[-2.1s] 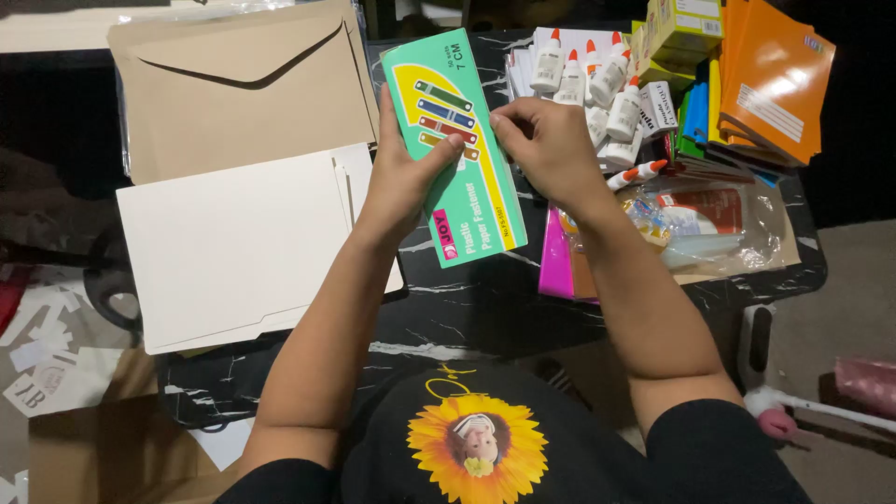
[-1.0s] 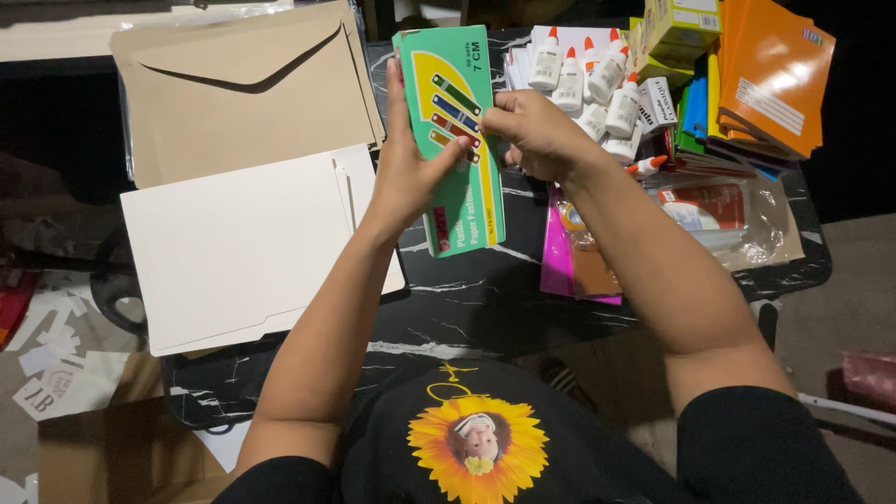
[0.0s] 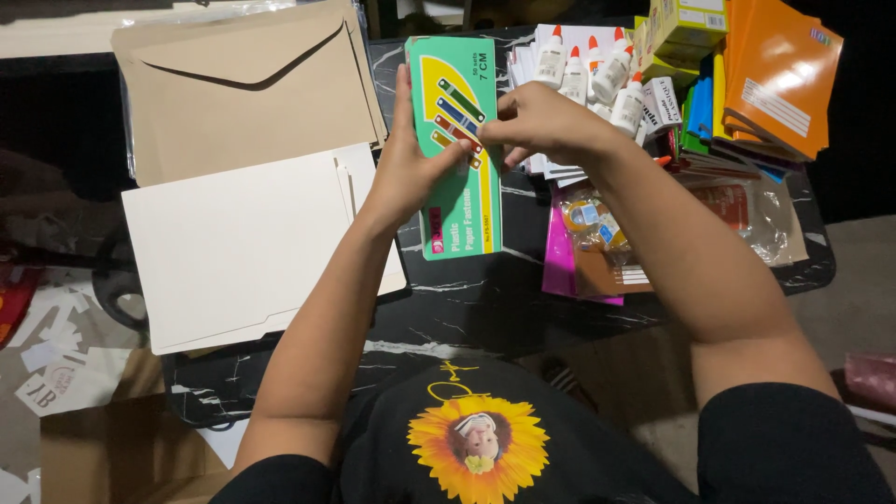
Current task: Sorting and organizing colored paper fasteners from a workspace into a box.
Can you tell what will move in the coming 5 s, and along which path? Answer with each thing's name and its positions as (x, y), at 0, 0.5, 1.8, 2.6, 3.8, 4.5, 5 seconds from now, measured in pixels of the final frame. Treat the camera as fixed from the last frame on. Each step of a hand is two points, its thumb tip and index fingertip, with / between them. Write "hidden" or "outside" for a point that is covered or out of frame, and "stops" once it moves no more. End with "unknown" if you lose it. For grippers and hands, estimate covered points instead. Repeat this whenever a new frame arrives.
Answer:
green paper fastener box: (456, 146) (456, 147) (451, 137) (450, 127) (441, 140) (465, 141) (447, 153)
left hand: (467, 144)/(396, 64) (469, 148)/(401, 65) (471, 147)/(435, 105) (456, 144)/(442, 106) (460, 173)/(394, 92) (502, 204)/(425, 121) (471, 190)/(454, 126)
right hand: (483, 135)/(478, 139) (484, 134)/(485, 144) (466, 162)/(455, 127) (460, 175)/(470, 117) (484, 155)/(468, 138) (513, 184)/(483, 128) (499, 172)/(492, 127)

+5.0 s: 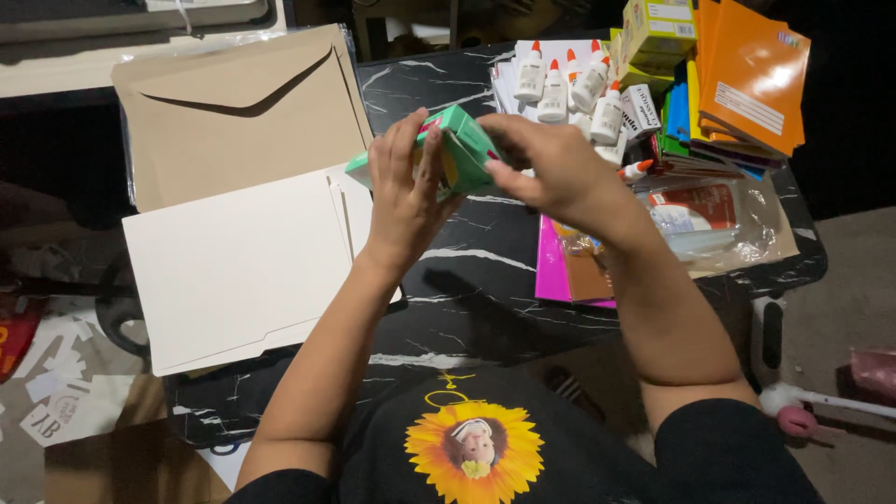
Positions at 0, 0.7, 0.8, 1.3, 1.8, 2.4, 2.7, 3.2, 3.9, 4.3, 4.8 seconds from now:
green paper fastener box: (435, 154) (440, 166) (441, 170) (439, 186) (454, 189) (471, 195) (456, 215) (384, 218) (394, 133) (393, 134) (371, 151)
bunch of colored paper fasteners: hidden hidden hidden hidden hidden hidden hidden hidden (461, 210) (457, 205) (440, 221)
left hand: (464, 190)/(437, 127) (466, 202)/(429, 147) (466, 205)/(427, 152) (465, 219)/(453, 161) (466, 231)/(462, 157) (475, 245)/(469, 167) (489, 222)/(446, 136) (424, 257)/(437, 204) (424, 194)/(468, 165) (412, 187)/(460, 166) (398, 187)/(436, 169)
right hand: (486, 169)/(477, 126) (490, 164)/(478, 149) (494, 163)/(480, 151) (480, 192)/(470, 145) (498, 141)/(486, 138) (519, 185)/(497, 175) (490, 148)/(487, 124) (449, 194)/(431, 198) (483, 182)/(453, 187) (470, 188)/(447, 191) (464, 217)/(459, 221)

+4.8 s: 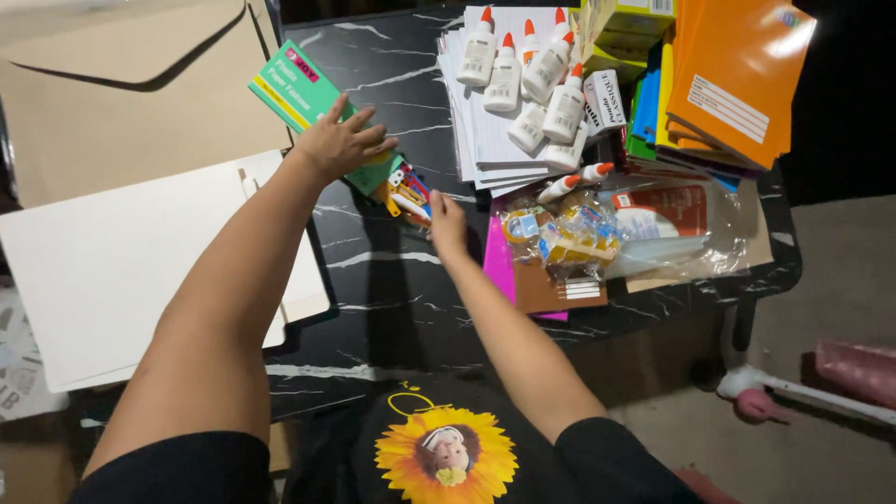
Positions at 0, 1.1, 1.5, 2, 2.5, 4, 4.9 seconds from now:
green paper fastener box: (326, 119) (342, 102) (345, 87) (319, 82) (316, 70) (342, 84) (406, 104)
bunch of colored paper fasteners: (407, 196) (371, 220) stops
left hand: (359, 160)/(401, 141) (386, 149)/(318, 109) (368, 148)/(306, 90) (371, 183)/(324, 131) (360, 178)/(344, 149) (337, 148)/(342, 138) (357, 159)/(345, 123)
right hand: (433, 193)/(428, 197) (413, 201)/(412, 194) (379, 127)/(356, 136) (332, 131)/(338, 86) (332, 126)/(328, 66) (337, 160)/(360, 101) (432, 104)/(396, 100)

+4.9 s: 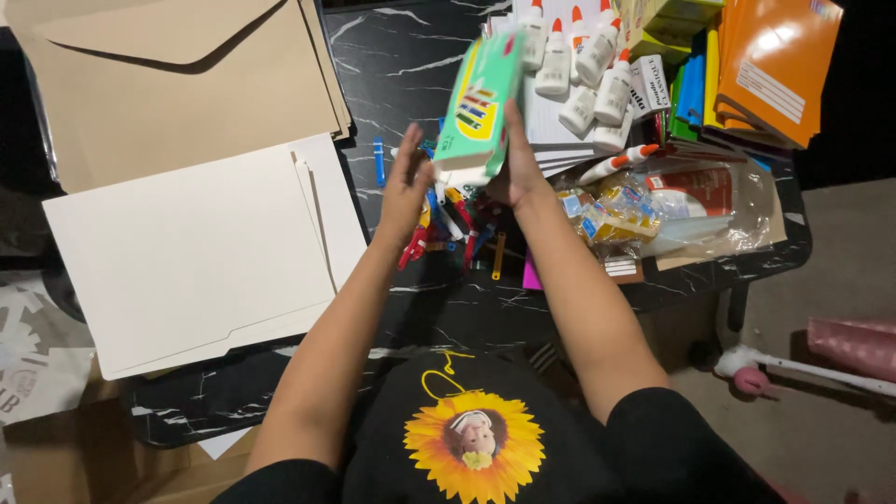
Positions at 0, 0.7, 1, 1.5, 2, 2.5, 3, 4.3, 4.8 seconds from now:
green paper fastener box: (480, 106) (415, 109) (425, 109) (423, 105) (483, 111) (423, 130) (461, 127) (488, 136) (488, 150)
left hand: (431, 161)/(413, 125) (390, 153)/(391, 121) (394, 126)/(387, 135) (377, 114)/(378, 131) (396, 173)/(395, 171) (429, 171)/(432, 166) (412, 144)/(415, 135) (439, 260)/(438, 245) (421, 232)/(421, 235)
right hand: (512, 107)/(466, 102) (455, 142)/(457, 122) (474, 119)/(474, 110) (478, 100)/(475, 106) (559, 71)/(483, 44) (435, 186)/(473, 74) (435, 194)/(483, 134) (564, 77)/(500, 46) (519, 170)/(589, 66)

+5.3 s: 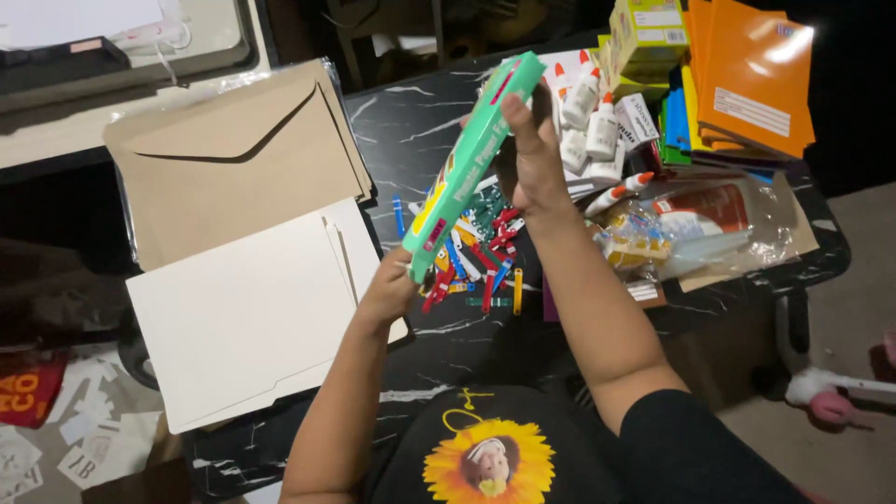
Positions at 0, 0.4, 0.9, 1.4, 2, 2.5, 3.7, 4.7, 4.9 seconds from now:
green paper fastener box: (470, 162) (459, 156) (433, 162) (489, 118) (440, 191) (421, 189) (411, 191) (416, 185) (411, 190)
left hand: (429, 258)/(436, 264) (448, 227)/(449, 206) (428, 161)/(442, 144) (414, 251)/(429, 220) (380, 182)/(374, 167) (439, 227)/(389, 148) (456, 219)/(423, 164) (455, 211)/(418, 156) (457, 216)/(424, 155)
right hand: (512, 101)/(507, 81) (469, 127)/(479, 82) (428, 137)/(447, 96) (525, 73)/(483, 85) (438, 147)/(414, 153) (459, 213)/(430, 162) (468, 197)/(456, 173) (452, 191)/(452, 163) (465, 180)/(471, 148)

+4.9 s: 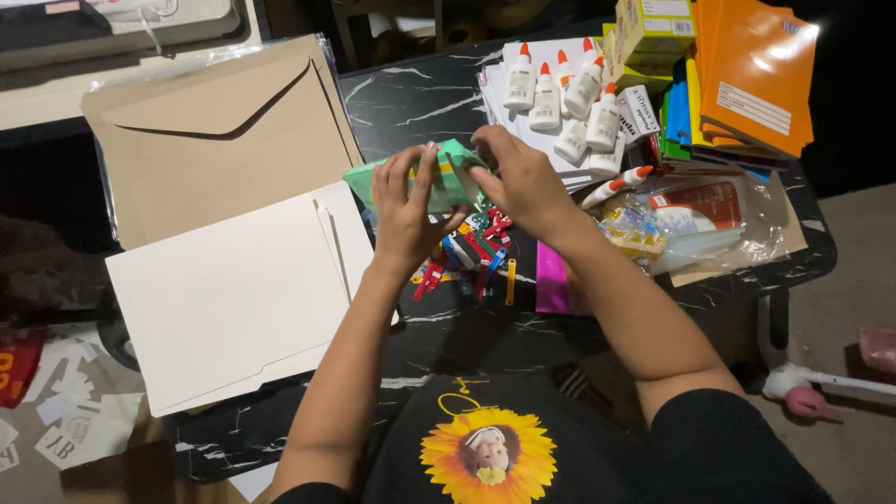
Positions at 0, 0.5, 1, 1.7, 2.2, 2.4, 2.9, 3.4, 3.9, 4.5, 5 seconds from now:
green paper fastener box: (416, 181) (428, 172) (450, 233) (450, 291) (439, 251) (441, 247) (447, 239) (439, 267) (434, 275) (448, 288) (445, 317)
left hand: (463, 209)/(432, 145) (457, 205)/(395, 134) (428, 168)/(431, 153) (438, 185)/(447, 188) (450, 199)/(437, 166) (451, 200)/(437, 161) (444, 200)/(430, 160) (421, 190)/(418, 186) (420, 187)/(423, 189) (427, 208)/(420, 201) (426, 242)/(426, 240)
right hand: (473, 172)/(481, 139) (458, 204)/(459, 135) (471, 173)/(454, 152) (452, 189)/(453, 180) (451, 166)/(451, 165) (452, 167)/(443, 155) (461, 159)/(450, 156) (447, 190)/(442, 174) (444, 188)/(438, 179) (451, 209)/(443, 206) (453, 246)/(451, 246)

